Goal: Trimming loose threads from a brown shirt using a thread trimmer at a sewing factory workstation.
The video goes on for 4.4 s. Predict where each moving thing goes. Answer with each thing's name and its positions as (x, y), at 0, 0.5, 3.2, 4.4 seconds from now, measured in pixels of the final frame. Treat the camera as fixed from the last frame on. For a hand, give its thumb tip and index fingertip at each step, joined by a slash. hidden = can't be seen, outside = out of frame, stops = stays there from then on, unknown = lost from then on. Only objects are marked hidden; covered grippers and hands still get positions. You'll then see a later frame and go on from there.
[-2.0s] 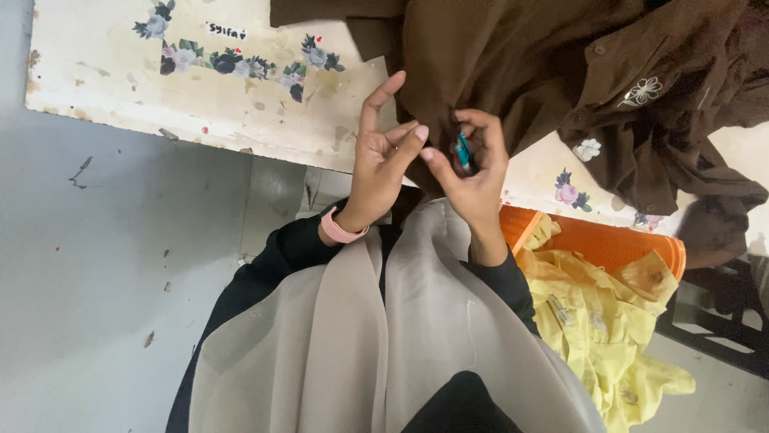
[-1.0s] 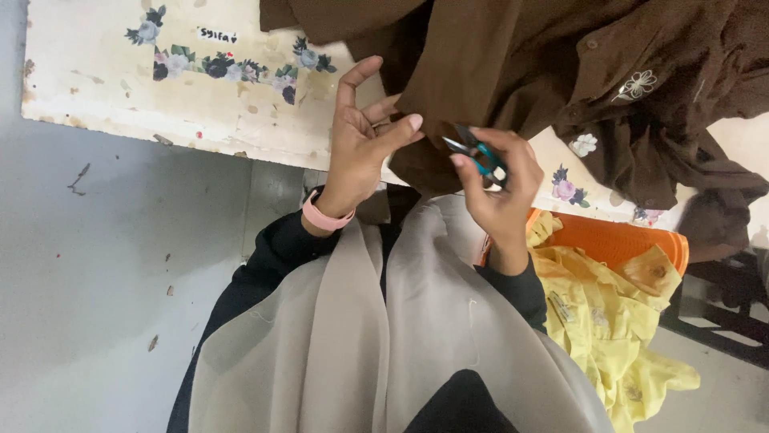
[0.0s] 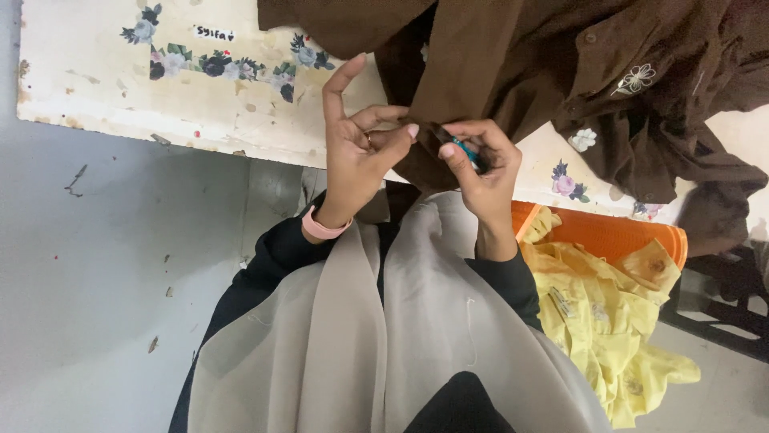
brown shirt with white flower embroidery: (559, 63) (556, 64) (486, 95) (510, 78)
teal and black thread trimmer: (461, 147) (455, 150) outside (458, 154)
left hand: (414, 129)/(365, 66) (412, 124)/(381, 71) (347, 69)/(321, 93) (434, 139)/(385, 126)
right hand: (444, 142)/(448, 133) (439, 145)/(449, 140) outside (451, 130)/(445, 113)

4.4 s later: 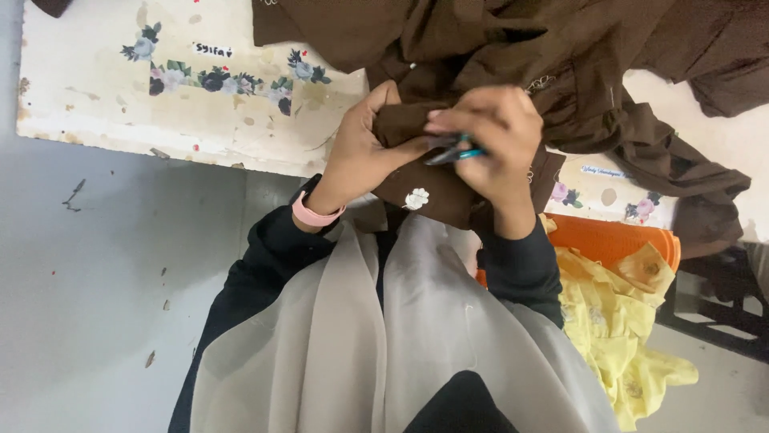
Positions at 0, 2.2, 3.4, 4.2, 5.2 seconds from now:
brown shirt with white flower embroidery: (505, 78) (497, 91) (518, 100) (520, 107) (517, 111)
teal and black thread trimmer: (457, 152) hidden (491, 177) (465, 178) (458, 181)
left hand: (433, 138)/(384, 127) (441, 167)/(457, 127) (446, 174)/(467, 120) (445, 184)/(469, 111) (444, 188)/(471, 120)

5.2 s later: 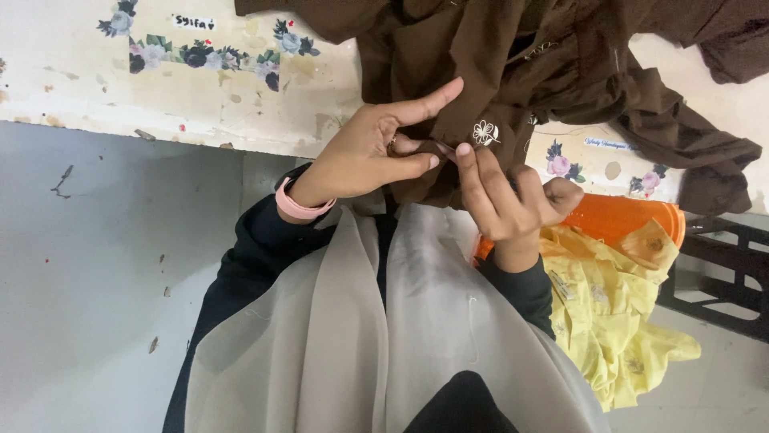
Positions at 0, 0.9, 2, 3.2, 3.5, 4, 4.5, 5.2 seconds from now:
teal and black thread trimmer: (449, 152) (445, 144) (477, 164) (502, 178) (494, 171) (468, 142) (479, 132) (452, 143)
left hand: (435, 160)/(462, 84) (426, 158)/(453, 77) (435, 156)/(447, 61) (425, 156)/(444, 51) (424, 158)/(446, 51) (416, 157)/(443, 52) stops
right hand: (478, 143)/(464, 151) (457, 141)/(463, 140) (448, 148)/(461, 169) (466, 156)/(457, 167) (459, 150)/(451, 157) (489, 121)/(477, 121) (468, 109)/(458, 122) (468, 115)/(452, 121)

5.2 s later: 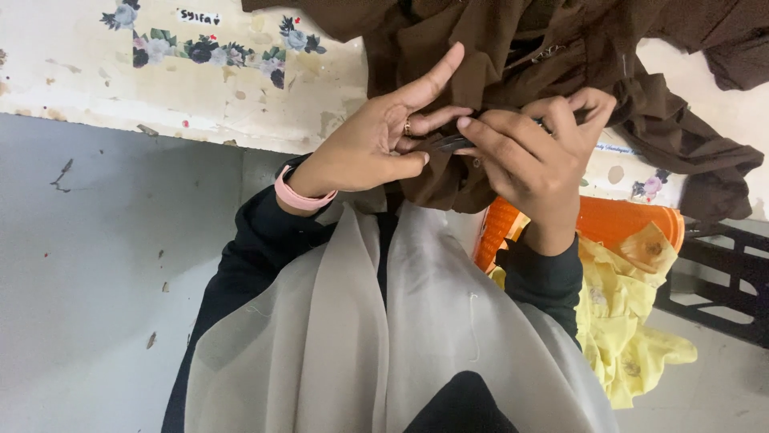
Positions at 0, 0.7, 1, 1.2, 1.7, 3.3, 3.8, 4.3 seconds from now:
brown shirt with white flower embroidery: (517, 70) (517, 69) (516, 67) (511, 66) (451, 58) (473, 68) (473, 68) (462, 71)
teal and black thread trimmer: (463, 142) (463, 141) (457, 136) (441, 179) (542, 123) (591, 140) (615, 136) (556, 128)
left hand: (425, 161)/(459, 52) (425, 160)/(460, 51) (420, 150)/(448, 37) (407, 145)/(419, 22) (226, 74)/outside unknown
right hand: (480, 114)/(464, 120) (486, 117)/(462, 123) (464, 132)/(460, 120) (425, 145)/(425, 127) (502, 91)/(530, 64) (571, 121)/(546, 111) (600, 114)/(589, 99) (559, 149)/(561, 108)

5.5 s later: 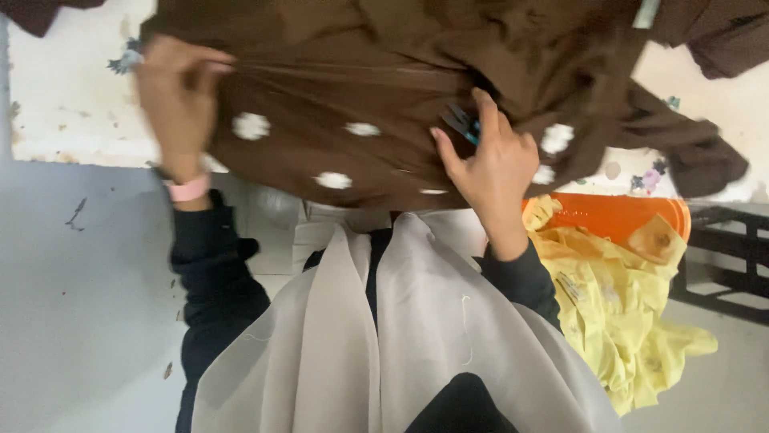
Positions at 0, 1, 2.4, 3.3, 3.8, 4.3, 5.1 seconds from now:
brown shirt with white flower embroidery: (421, 84) (395, 89) (406, 77) (401, 102) (414, 97) (400, 83) (402, 81)
teal and black thread trimmer: (464, 125) (467, 170) (531, 98) (517, 62) (542, 47) (558, 46) (533, 139)
left hand: (218, 54)/(228, 58) (489, 86)/(484, 94) (529, 58)/(517, 69) (413, 65)/(414, 61) (435, 61)/(434, 61) (449, 79)/(439, 79) (456, 123)/(450, 117)
right hand: (437, 127)/(478, 94) (459, 164)/(465, 162) (515, 85)/(544, 114) (488, 42)/(492, 57) (518, 34)/(523, 57) (528, 42)/(535, 62) (503, 112)/(496, 116)

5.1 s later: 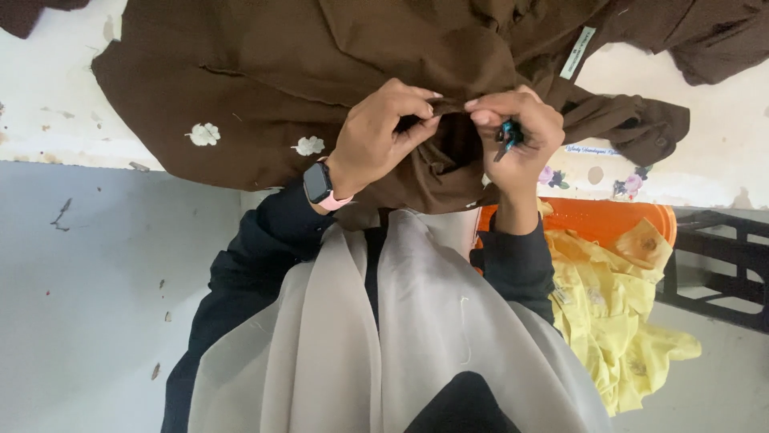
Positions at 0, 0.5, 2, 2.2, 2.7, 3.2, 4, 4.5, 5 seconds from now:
teal and black thread trimmer: (508, 136) (498, 106) (470, 120) (511, 98) (528, 84) (533, 110) (472, 165) (474, 125) (486, 104)
left hand: (435, 120)/(427, 113) (436, 116)/(462, 101) (415, 107)/(414, 27) (302, 9)/outside (420, 116)/(405, 57) (413, 108)/(403, 43) (423, 124)/(450, 144) (413, 112)/(445, 73) (397, 96)/(404, 85)
right hand: (477, 109)/(472, 113) (473, 73)/(473, 88) (478, 118)/(460, 110) (477, 83)/(491, 113) (492, 68)/(497, 85) (509, 92)/(501, 87) (472, 136)/(455, 141) (444, 108)/(480, 118) (449, 96)/(471, 103)

